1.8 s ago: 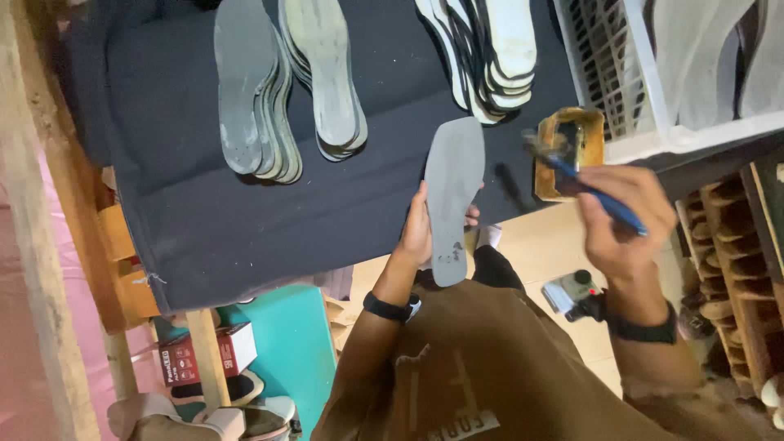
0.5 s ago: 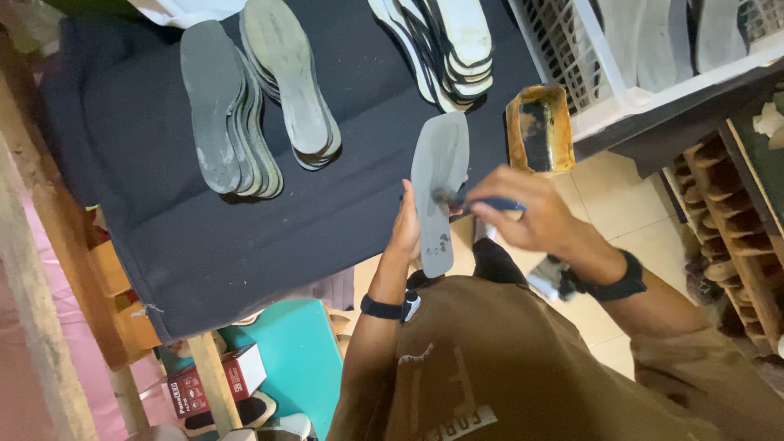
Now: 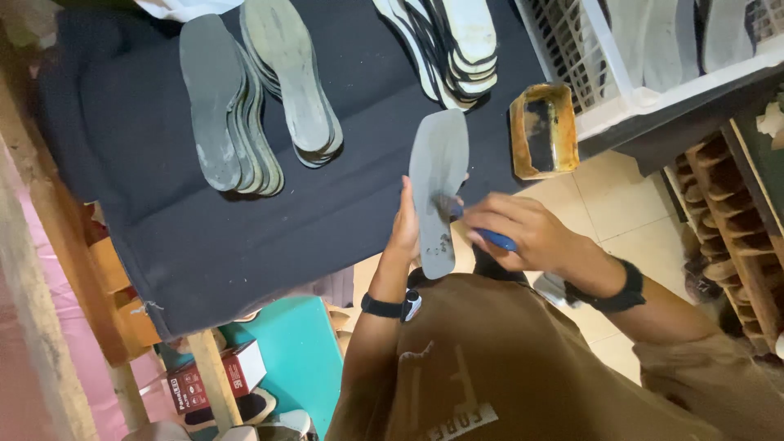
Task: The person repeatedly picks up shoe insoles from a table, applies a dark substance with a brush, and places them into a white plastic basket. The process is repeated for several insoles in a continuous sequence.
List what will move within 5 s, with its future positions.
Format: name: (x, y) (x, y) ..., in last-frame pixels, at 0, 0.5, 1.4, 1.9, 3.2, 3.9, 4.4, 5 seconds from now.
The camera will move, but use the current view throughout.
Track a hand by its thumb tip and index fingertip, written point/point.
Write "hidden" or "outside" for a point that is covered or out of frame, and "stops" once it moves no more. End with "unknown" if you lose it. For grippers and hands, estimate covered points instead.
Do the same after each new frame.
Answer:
blue-handled brush: (475, 225) (493, 158) (485, 190) (498, 173) (483, 195) (477, 211) (455, 235) (462, 223)
left hand: (403, 176)/(451, 169) (408, 178)/(453, 179) (407, 180)/(447, 180) (416, 179)/(461, 186) (411, 183)/(457, 196) (406, 185)/(450, 186) (395, 175)/(448, 173) (397, 169)/(443, 168)
right hand: (471, 229)/(465, 216) (490, 164)/(492, 152) (495, 208)/(485, 186) (492, 182)/(493, 172) (475, 210)/(474, 199) (471, 228)/(471, 214) (455, 250)/(448, 239) (463, 227)/(458, 224)

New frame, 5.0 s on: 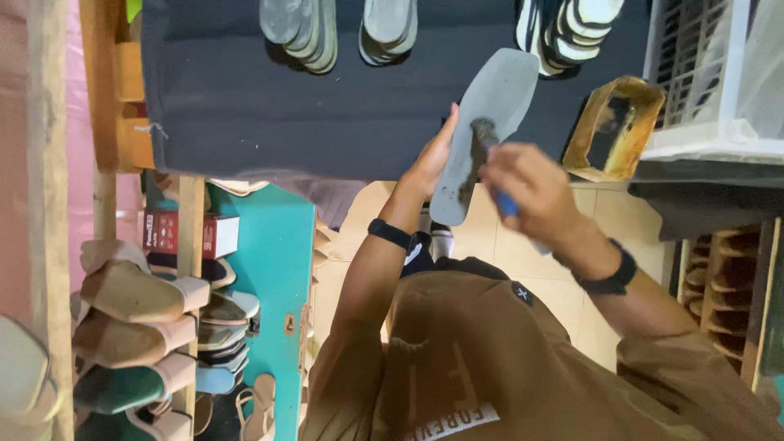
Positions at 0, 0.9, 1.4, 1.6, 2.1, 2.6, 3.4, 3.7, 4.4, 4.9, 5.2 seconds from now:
blue-handled brush: (495, 167) (483, 258) (516, 222) (502, 263) (549, 194) (537, 234) (536, 224) (521, 256) (501, 247) (534, 238) (498, 251)
left hand: (451, 105)/(494, 128) (450, 116)/(492, 127) (456, 116)/(502, 132) (458, 117)/(496, 129) (461, 117)/(509, 132) (458, 120)/(502, 132) (454, 118)/(499, 128) (455, 114)/(494, 121) (448, 119)/(493, 123) stops
right hand: (493, 173)/(491, 163) (478, 275)/(478, 265) (509, 234)/(512, 225) (498, 270)/(498, 263) (542, 207)/(545, 198) (532, 243)/(532, 233) (530, 239)/(532, 228) (516, 271)/(514, 261) (508, 268)/(495, 254) (524, 251)/(525, 243) (500, 264)/(496, 252)

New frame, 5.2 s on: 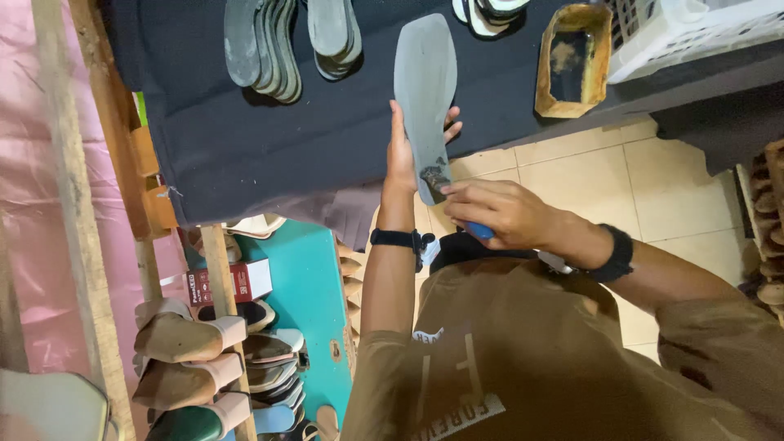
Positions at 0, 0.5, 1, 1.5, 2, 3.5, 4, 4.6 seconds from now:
gray insole with dark heel marks: (425, 108) (422, 100) (422, 99) (424, 103) (432, 102) (439, 129) (448, 129) (435, 133)
blue-handled brush: (457, 205) (465, 189) (472, 187) (481, 148) (476, 190) (455, 35) (436, 107) (470, 93)
left hand: (388, 100)/(436, 89) (383, 101)/(437, 97) (383, 99)/(437, 94) (386, 104)/(438, 95) (394, 99)/(442, 92) (402, 97)/(444, 102) (410, 98)/(447, 109) (397, 101)/(442, 116)
right hand: (464, 217)/(454, 205) (462, 198)/(460, 190) (467, 198)/(466, 189) (476, 160)/(476, 149) (472, 204)/(468, 194) (447, 53)/(444, 33) (431, 120)/(430, 109) (475, 118)/(465, 87)

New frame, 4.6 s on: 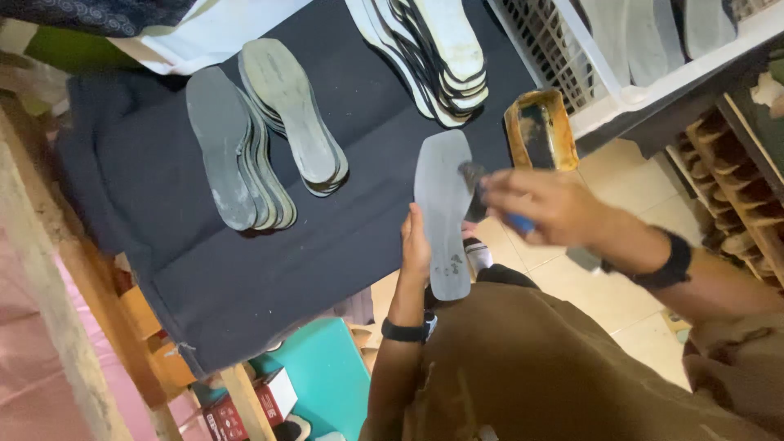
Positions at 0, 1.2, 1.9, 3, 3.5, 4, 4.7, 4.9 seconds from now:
gray insole with dark heel marks: (443, 213) (430, 226) (590, 219) hidden outside stops
blue-handled brush: (496, 200) (568, 141) stops
left hand: (408, 203)/(450, 201) (416, 230)/(445, 216) (607, 216)/(616, 203) (457, 277)/(472, 248) (451, 278)/(460, 255) (400, 299)/(407, 276) (332, 329)/(341, 307) (325, 325)/(336, 303)
right hand: (505, 218)/(492, 197) (558, 226)/(554, 177) (727, 151)/(722, 127) unknown

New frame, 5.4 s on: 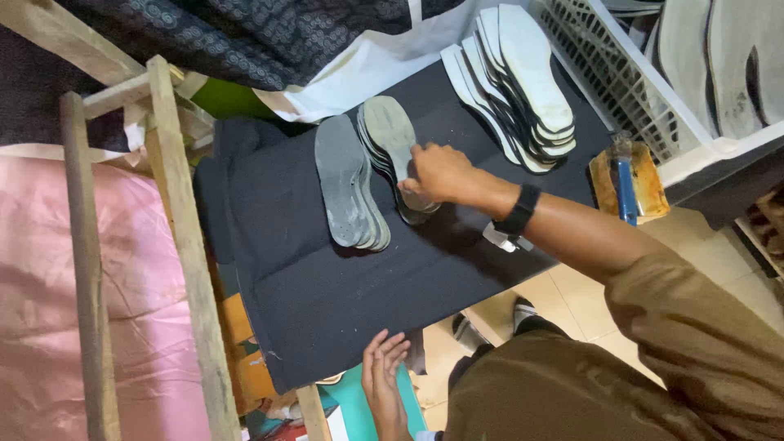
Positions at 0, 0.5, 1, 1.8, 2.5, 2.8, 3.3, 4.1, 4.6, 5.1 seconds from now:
blue-handled brush: (625, 180) (625, 180) (625, 180) (625, 180) (635, 180) (618, 198) (654, 176) (652, 181) (651, 176) (704, 178)
gray insole with yellowish toe: (401, 149) (406, 154) (452, 185) (515, 239) (505, 235) (495, 248) (504, 238) (511, 226) stops
left hand: (375, 349)/(386, 332) (378, 356)/(388, 338) (415, 315)/(418, 291) (498, 232)/(528, 221) (488, 237)/(511, 216) (466, 245)/(490, 219) (480, 238)/(501, 212) (497, 223)/(524, 211) stops
right hand: (402, 187)/(419, 160) (414, 192)/(426, 164) (479, 232)/(479, 196) (653, 245)/(645, 214) (636, 235)/(627, 214) (625, 229)/(615, 212) (645, 194)/(654, 187) (649, 190)/(656, 182) (650, 185)/(654, 175) (709, 177)/(729, 175)

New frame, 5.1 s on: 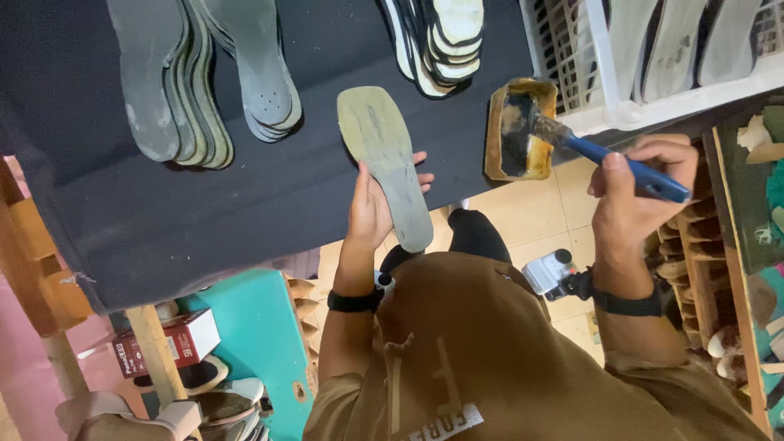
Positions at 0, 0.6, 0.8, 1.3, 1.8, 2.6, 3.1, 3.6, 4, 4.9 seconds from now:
blue-handled brush: (605, 157) (473, 178) (430, 171) (419, 215) (416, 162) (448, 186) (445, 221) (439, 220) (465, 175) (435, 253)
gray insole with yellowish toe: (390, 168) (391, 178) (393, 184) (393, 184) (396, 188) (399, 187) (398, 187) (396, 191) (407, 193) (402, 177)
left hand: (357, 160)/(404, 144) (354, 165)/(417, 165) (352, 167)/(416, 162) (351, 166)/(411, 154) (359, 166)/(415, 177) (357, 166)/(416, 163) (362, 167)/(414, 166) (364, 169)/(412, 174) (375, 170)/(424, 174) (377, 173)/(403, 158)
right hand: (612, 157)/(637, 157) (478, 191)/(487, 177) (427, 193)/(430, 179) (420, 230)/(411, 212) (418, 195)/(408, 176) (445, 209)/(440, 194) (445, 232)/(439, 218) (439, 234)/(433, 219) (459, 206)/(455, 188) (439, 266)/(431, 251)

